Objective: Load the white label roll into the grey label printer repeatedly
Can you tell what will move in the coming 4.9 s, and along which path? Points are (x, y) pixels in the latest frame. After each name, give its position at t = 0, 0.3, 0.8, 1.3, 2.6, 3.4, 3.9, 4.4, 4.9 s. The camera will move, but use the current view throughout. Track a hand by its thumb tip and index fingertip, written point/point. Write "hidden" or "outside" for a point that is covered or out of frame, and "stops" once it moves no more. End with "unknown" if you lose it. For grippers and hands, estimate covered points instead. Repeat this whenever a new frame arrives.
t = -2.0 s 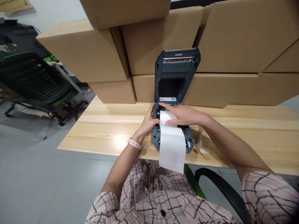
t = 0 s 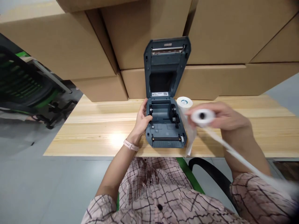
grey label printer: (164, 105) (164, 105) (164, 105) (164, 105) (163, 101) (165, 121) (165, 122) (165, 121) (166, 114)
small white label roll: (202, 117) (163, 120) (161, 121) (162, 121) (165, 124) stops
left hand: (152, 119)/(149, 98) (153, 119)/(148, 99) (156, 116)/(149, 99) (157, 114)/(149, 99) (166, 147)/(172, 140) (159, 129)/(148, 111) (165, 151)/(169, 151) (163, 152)/(168, 153) (148, 109)/(144, 99)
right hand: (203, 125)/(179, 116) (158, 123)/(153, 116) (164, 139)/(155, 135) (164, 142)/(157, 136) (207, 20)/(178, 34) (180, 133)/(169, 122) (180, 132)/(169, 125) (166, 138)/(164, 129) (193, 108)/(199, 61)

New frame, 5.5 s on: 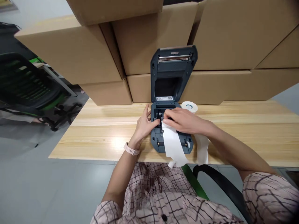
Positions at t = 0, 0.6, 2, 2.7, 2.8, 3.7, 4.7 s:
grey label printer: (169, 107) (169, 107) (169, 107) (169, 107) (169, 107) (169, 107) (174, 114)
large white label roll: (189, 108) (189, 108) hidden (167, 115) (167, 115) (167, 118) (167, 118)
small white label roll: (168, 121) (217, 116) (198, 114) stops
left hand: (160, 120)/(148, 103) (156, 121)/(148, 103) (154, 120)/(150, 104) (155, 120)/(147, 104) (155, 120)/(147, 104) (155, 119)/(157, 106) (150, 158)/(159, 154)
right hand: (163, 120)/(166, 122) (221, 122)/(207, 106) unknown

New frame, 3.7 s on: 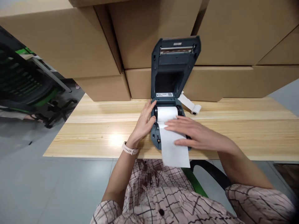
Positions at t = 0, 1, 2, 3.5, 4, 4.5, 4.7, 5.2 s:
grey label printer: (169, 101) (176, 110) (173, 123) stops
left hand: (155, 116)/(157, 102) (151, 155)/(161, 151) (159, 149)/(149, 136) (147, 133)/(149, 121) (146, 135)/(150, 124) (146, 137)/(149, 123) (147, 137)/(150, 123) (149, 138)/(150, 123)
right hand: (173, 142)/(162, 126) (227, 67)/(192, 73) (187, 130)/(189, 110) (195, 143)/(192, 122) unknown

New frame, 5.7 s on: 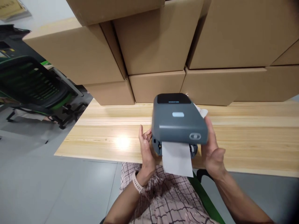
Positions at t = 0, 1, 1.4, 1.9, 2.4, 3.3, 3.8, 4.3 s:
grey label printer: (177, 122) (172, 108) stops
large white label roll: hidden (167, 118) (208, 114) (198, 120) (194, 110) stops
small white label roll: (204, 113) (204, 113) (204, 113) (204, 113) (204, 113) outside (172, 134) (169, 128)
right hand: (216, 148)/(207, 116) (164, 126)/(153, 107) (208, 130)/(196, 85) (193, 125)/(197, 103) (214, 100)/(211, 101) outside/(266, 99) (174, 137)/(171, 131) (170, 127)/(166, 124)

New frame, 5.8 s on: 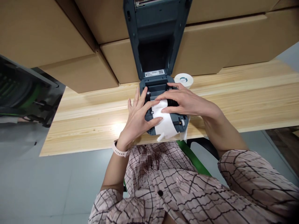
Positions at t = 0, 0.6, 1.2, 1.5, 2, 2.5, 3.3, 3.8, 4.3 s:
grey label printer: (159, 84) (159, 84) (159, 84) (159, 84) (159, 84) (165, 99) (163, 102) (162, 104) (161, 103)
left hand: (163, 118)/(159, 103) (162, 118)/(159, 103) (164, 119)/(160, 102) (164, 118)/(160, 102) (178, 161)/(185, 138) (133, 142)/(131, 130) (156, 126)/(141, 109) (174, 136)/(174, 144) (175, 138)/(173, 145)
right hand: (160, 111)/(154, 104) (167, 117)/(156, 103) (170, 100)/(160, 91) (168, 101)/(160, 92) unknown

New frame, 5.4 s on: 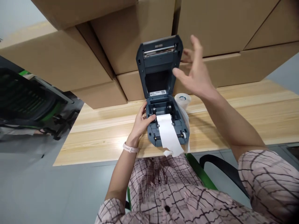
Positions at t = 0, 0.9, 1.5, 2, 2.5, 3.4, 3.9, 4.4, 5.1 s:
grey label printer: (163, 103) (161, 100) (161, 100) (161, 100) (161, 100) (161, 100) (161, 100) (162, 99) (165, 116)
large white label roll: (183, 101) (183, 101) (183, 101) (183, 102) (178, 100) (163, 114) (161, 113) (163, 112) hidden
small white label roll: (164, 118) (179, 113) (201, 116) (199, 117) stops
left hand: (157, 114)/(149, 101) (152, 115)/(143, 100) (152, 115)/(147, 101) (152, 115)/(146, 100) (152, 115)/(145, 100) (152, 114)/(145, 101) (154, 114)/(148, 102) (180, 142)/(176, 123) (146, 159)/(154, 155)
right hand: (174, 70)/(186, 37) (185, 119)/(170, 105) (203, 121)/(194, 109) (185, 111)/(176, 99) (180, 107)/(170, 98) (161, 123)/(156, 110) (163, 118)/(155, 106) (177, 31)/(167, 37) (185, 127)/(172, 123)

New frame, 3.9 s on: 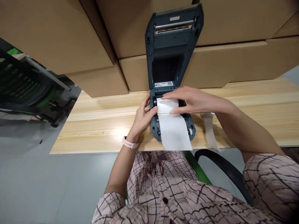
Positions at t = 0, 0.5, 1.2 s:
grey label printer: (169, 91) (169, 90) (174, 109)
left hand: (159, 107)/(152, 93) (185, 138)/(182, 118) (149, 155)/(159, 151)
right hand: (170, 111)/(161, 98) outside/(185, 8) (196, 123)/(181, 118)

